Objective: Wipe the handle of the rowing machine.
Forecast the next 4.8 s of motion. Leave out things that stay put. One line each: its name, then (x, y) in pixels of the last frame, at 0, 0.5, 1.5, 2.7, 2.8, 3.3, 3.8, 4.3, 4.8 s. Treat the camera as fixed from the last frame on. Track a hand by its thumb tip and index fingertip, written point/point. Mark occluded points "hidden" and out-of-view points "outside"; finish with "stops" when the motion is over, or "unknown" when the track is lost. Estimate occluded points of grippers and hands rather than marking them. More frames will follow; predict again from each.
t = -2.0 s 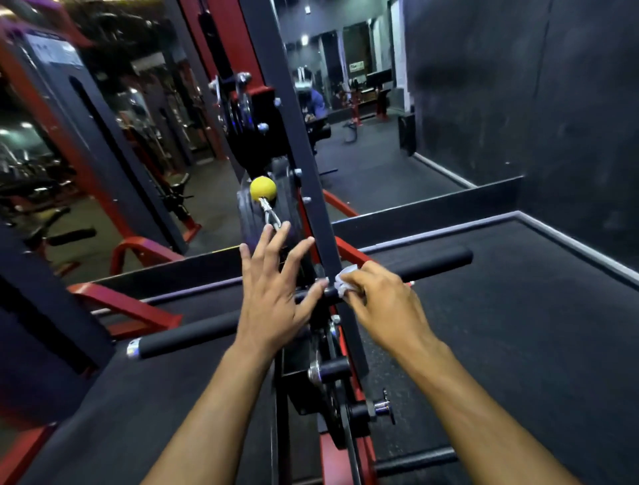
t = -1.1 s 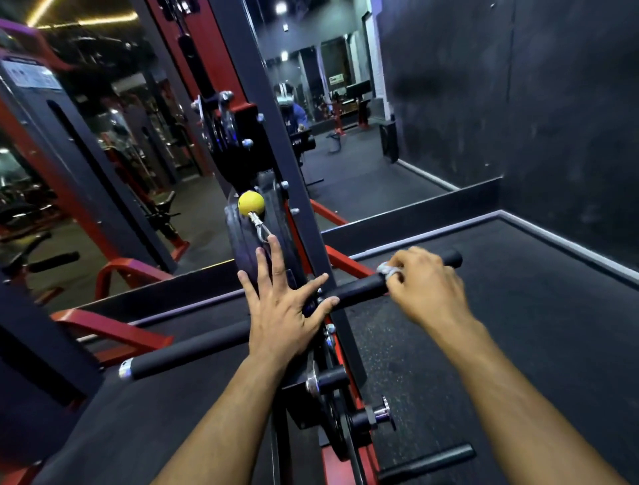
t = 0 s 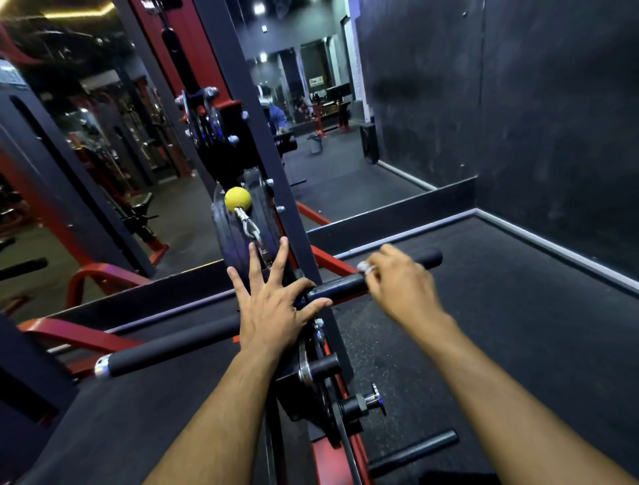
crumpled white wipe: (366, 267) (390, 258) (416, 256) (440, 257) (425, 267) (434, 263) (364, 293) (439, 242) (384, 247)
right hand: (365, 265)/(369, 267) (387, 257)/(392, 261) (432, 250)/(412, 254) (430, 265)/(433, 250) (418, 273)/(423, 262) (423, 272)/(429, 259) (363, 301)/(364, 285) (442, 253)/(435, 240) (382, 256)/(381, 253)

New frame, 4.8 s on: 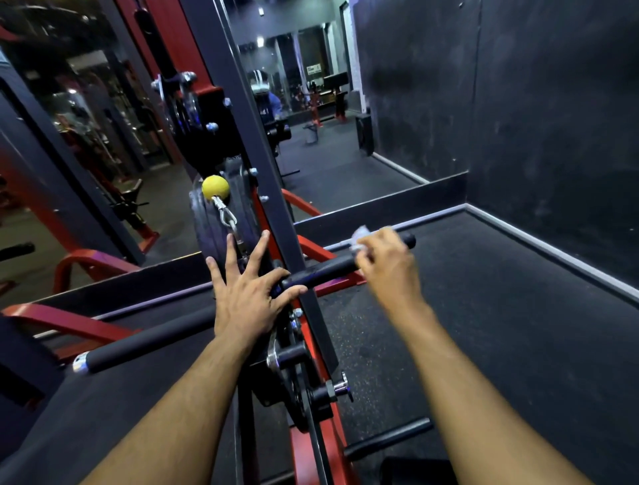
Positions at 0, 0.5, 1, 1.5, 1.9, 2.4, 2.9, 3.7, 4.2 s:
crumpled white wipe: (360, 239) (306, 262) (294, 272) (228, 298) (220, 306) (211, 308) (160, 331) (127, 331) (129, 339)
left hand: (302, 286)/(286, 276) (301, 289)/(294, 267) (131, 340)/(114, 332) (86, 349)/(86, 344) (78, 347)/(83, 334) (76, 347)/(86, 340) (81, 347)/(88, 339) (72, 345)/(88, 342) (56, 354)/(71, 355)
right hand: (358, 248)/(357, 245) (306, 269)/(307, 269) (294, 287)/(292, 278) (232, 296)/(232, 298) (217, 312)/(224, 308) (205, 317)/(213, 313) (161, 331)/(167, 325) (122, 330)/(126, 329) (127, 341)/(120, 332)

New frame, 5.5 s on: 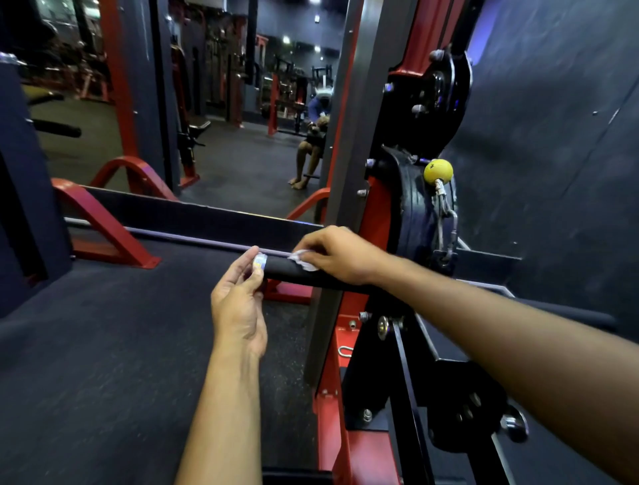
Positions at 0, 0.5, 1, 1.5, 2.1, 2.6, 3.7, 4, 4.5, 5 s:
crumpled white wipe: (303, 260) (373, 276) (405, 284) (256, 277) (331, 279) (388, 281) (353, 270) (420, 286) hidden hidden
left hand: (265, 271)/(260, 249) (259, 262)/(261, 256) (264, 266)/(254, 248) (159, 292)/(177, 273) (232, 268)/(247, 256) (255, 262)/(260, 252) (260, 269)/(261, 258) (305, 250)/(293, 222) outside unknown
right hand: (305, 256)/(301, 261) (366, 269)/(370, 270) (395, 278)/(395, 279) (244, 286)/(237, 283) (287, 280)/(267, 260) (394, 287)/(390, 291) (368, 287)/(351, 282) (424, 298)/(407, 291) unknown

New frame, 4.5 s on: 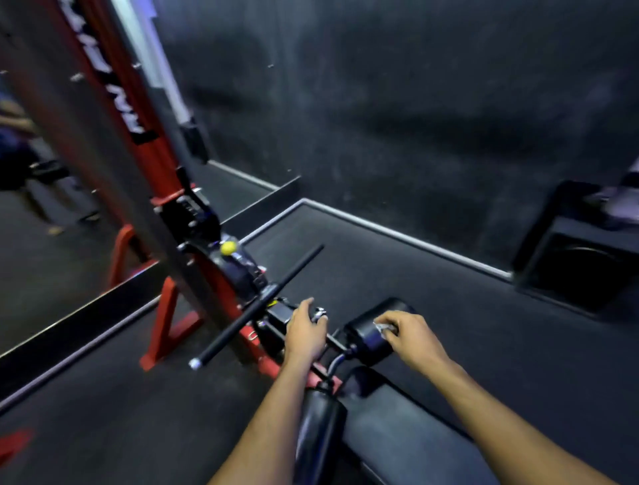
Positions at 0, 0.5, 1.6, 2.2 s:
crumpled white wipe: (384, 328) outside hidden hidden
left hand: (325, 320)/(314, 304) outside unknown
right hand: (387, 334)/(375, 328) outside unknown

